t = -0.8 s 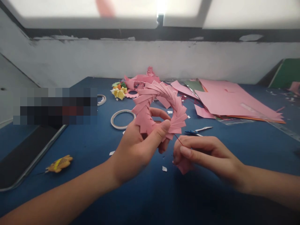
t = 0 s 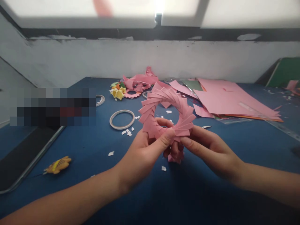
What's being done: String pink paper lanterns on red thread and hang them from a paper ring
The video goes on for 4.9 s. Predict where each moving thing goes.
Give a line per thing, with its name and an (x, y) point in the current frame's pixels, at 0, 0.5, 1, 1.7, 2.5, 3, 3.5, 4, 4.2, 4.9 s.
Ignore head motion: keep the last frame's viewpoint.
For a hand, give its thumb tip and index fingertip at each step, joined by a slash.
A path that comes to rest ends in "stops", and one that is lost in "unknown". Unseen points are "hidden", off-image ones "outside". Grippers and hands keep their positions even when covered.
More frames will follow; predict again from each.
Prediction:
pink folded paper ring: (166, 114) (165, 120) (164, 116) (168, 116) (177, 116) (167, 118) (183, 126) (184, 122) (181, 125) (178, 123)
pink paper lanterns on thread: (175, 156) (176, 165) (173, 153) (183, 155) (186, 156) (177, 160) (159, 175) (174, 193) (181, 189) (174, 174)
left hand: (179, 129)/(178, 136) (181, 134)/(175, 145) (178, 130)/(175, 147) (180, 133)/(174, 141) (186, 136)/(189, 147) (195, 155)/(192, 158) (181, 136)/(169, 165) (188, 144)/(190, 167) (179, 150)/(181, 153) (178, 144)/(177, 153)
right hand: (179, 140)/(175, 148) (181, 138)/(180, 152) (181, 142)/(173, 152) (178, 138)/(177, 150) (182, 131)/(183, 148) (188, 123)/(168, 131) (183, 144)/(194, 154) (179, 139)/(189, 148) (176, 141)/(182, 149) (176, 136)/(177, 147)

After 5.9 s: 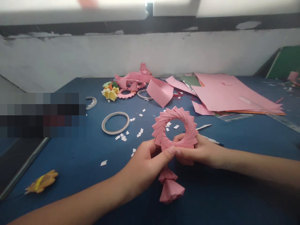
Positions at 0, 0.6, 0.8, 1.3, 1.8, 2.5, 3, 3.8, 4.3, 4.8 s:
pink folded paper ring: (175, 129) (170, 125) (169, 125) (170, 125) (170, 125) (179, 129) (180, 130) (182, 132) (180, 129) (178, 129)
left hand: (186, 149)/(177, 158) (178, 147)/(174, 154) (176, 146)/(172, 158) (176, 144)/(181, 149) (175, 142)/(179, 144) (177, 142)/(168, 164) (183, 141)/(172, 166) (185, 144)/(175, 169) (183, 142)/(173, 169) (179, 144)/(175, 169)
right hand: (173, 155)/(180, 156) (172, 148)/(183, 155) (173, 146)/(185, 156) (171, 147)/(185, 157) (171, 147)/(183, 156) (176, 152)/(183, 155) (174, 157)/(175, 164) (176, 160)/(173, 171) (175, 156)/(179, 167) (176, 157)/(188, 165)

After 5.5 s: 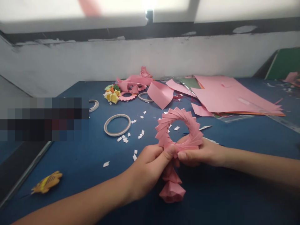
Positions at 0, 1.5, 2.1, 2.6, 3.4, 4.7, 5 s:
pink folded paper ring: (179, 131) (158, 116) (158, 112) (158, 111) (157, 111) (170, 140) (166, 147)
pink paper lanterns on thread: (172, 187) (176, 175) (177, 179) (183, 185) (183, 183) (156, 120) (156, 120)
left hand: (182, 143)/(175, 172) (162, 125)/(161, 146) (157, 121)/(157, 139) (157, 121)/(157, 139) (156, 121)/(156, 139) (151, 138)/(171, 133) (140, 144)/(165, 139)
right hand: (178, 158)/(181, 167) (172, 158)/(178, 164) (175, 171)/(170, 169) (189, 195)/(167, 183) (190, 183)/(164, 178) (191, 116)/(173, 131) (175, 133)/(172, 137)

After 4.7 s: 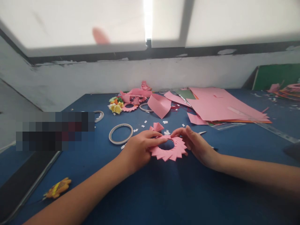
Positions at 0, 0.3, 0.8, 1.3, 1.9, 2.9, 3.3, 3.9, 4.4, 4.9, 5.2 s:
pink folded paper ring: (169, 147) (165, 153) (164, 157) (165, 160) (165, 159) (167, 162) (171, 166) (172, 170) (173, 170) (172, 169) (169, 166)
pink paper lanterns on thread: (157, 128) (157, 128) (157, 128) (157, 128) (158, 129) (147, 130) (146, 129) (147, 130) (148, 128) stops
left hand: (152, 145)/(170, 140) (142, 151)/(165, 146) (150, 153)/(161, 151) (159, 152)/(165, 154) (149, 140)/(162, 124) (145, 127)/(149, 120) (146, 135)/(150, 137) (150, 135)/(152, 137) (150, 134)/(153, 136) (149, 134)/(152, 135) (147, 132)/(150, 133)
right hand: (186, 125)/(172, 138) (173, 140)/(171, 144) (173, 150)/(172, 152) (173, 156)/(176, 161) (172, 156)/(172, 158) (173, 161)/(173, 164) (173, 165)/(174, 167) (174, 172)/(179, 174) (174, 172)/(179, 174) (173, 172)/(179, 174) (174, 180)/(182, 178)

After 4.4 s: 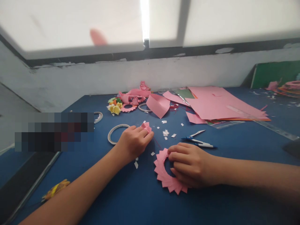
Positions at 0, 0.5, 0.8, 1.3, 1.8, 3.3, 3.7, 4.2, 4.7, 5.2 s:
pink folded paper ring: (172, 169) (171, 169) (168, 166) (165, 172) stops
pink paper lanterns on thread: (146, 128) (146, 128) (144, 127) (150, 126) (153, 126) stops
short red thread: hidden hidden hidden hidden hidden (179, 115) (179, 115) (182, 117) (168, 136) (170, 145)
left hand: (149, 134)/(151, 136) (147, 134)/(150, 135) (146, 132)/(148, 134) (148, 134)/(153, 134) (149, 138)/(154, 135) (148, 139)/(154, 135) (148, 138)/(154, 135) (149, 139)/(154, 135) (170, 153)/(168, 139) (169, 154)/(169, 160)
right hand: (173, 171)/(178, 173) (172, 171)/(178, 173) (173, 179)/(181, 177) outside/(182, 190) (173, 133)/(173, 132) (183, 120)/(182, 116) (181, 120)/(179, 116) (182, 117)/(181, 111) (177, 143)/(166, 142) (179, 145)/(171, 147)

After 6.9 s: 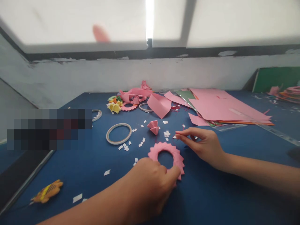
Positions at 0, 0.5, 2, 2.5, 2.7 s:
pink folded paper ring: (166, 161) (164, 138) stops
white tape roll: (119, 133) (119, 133) (162, 152) (157, 146) (158, 144)
short red thread: (177, 137) (176, 151) hidden hidden hidden
left hand: (168, 183)/(168, 184) (147, 141)/(140, 146) (173, 169)/(174, 171) (167, 160)/(171, 158) (168, 156)/(171, 157)
right hand: (178, 135)/(176, 135) (182, 151)/(176, 152) (179, 153)/(170, 136) (180, 168)/(168, 153) (185, 175)/(170, 162)

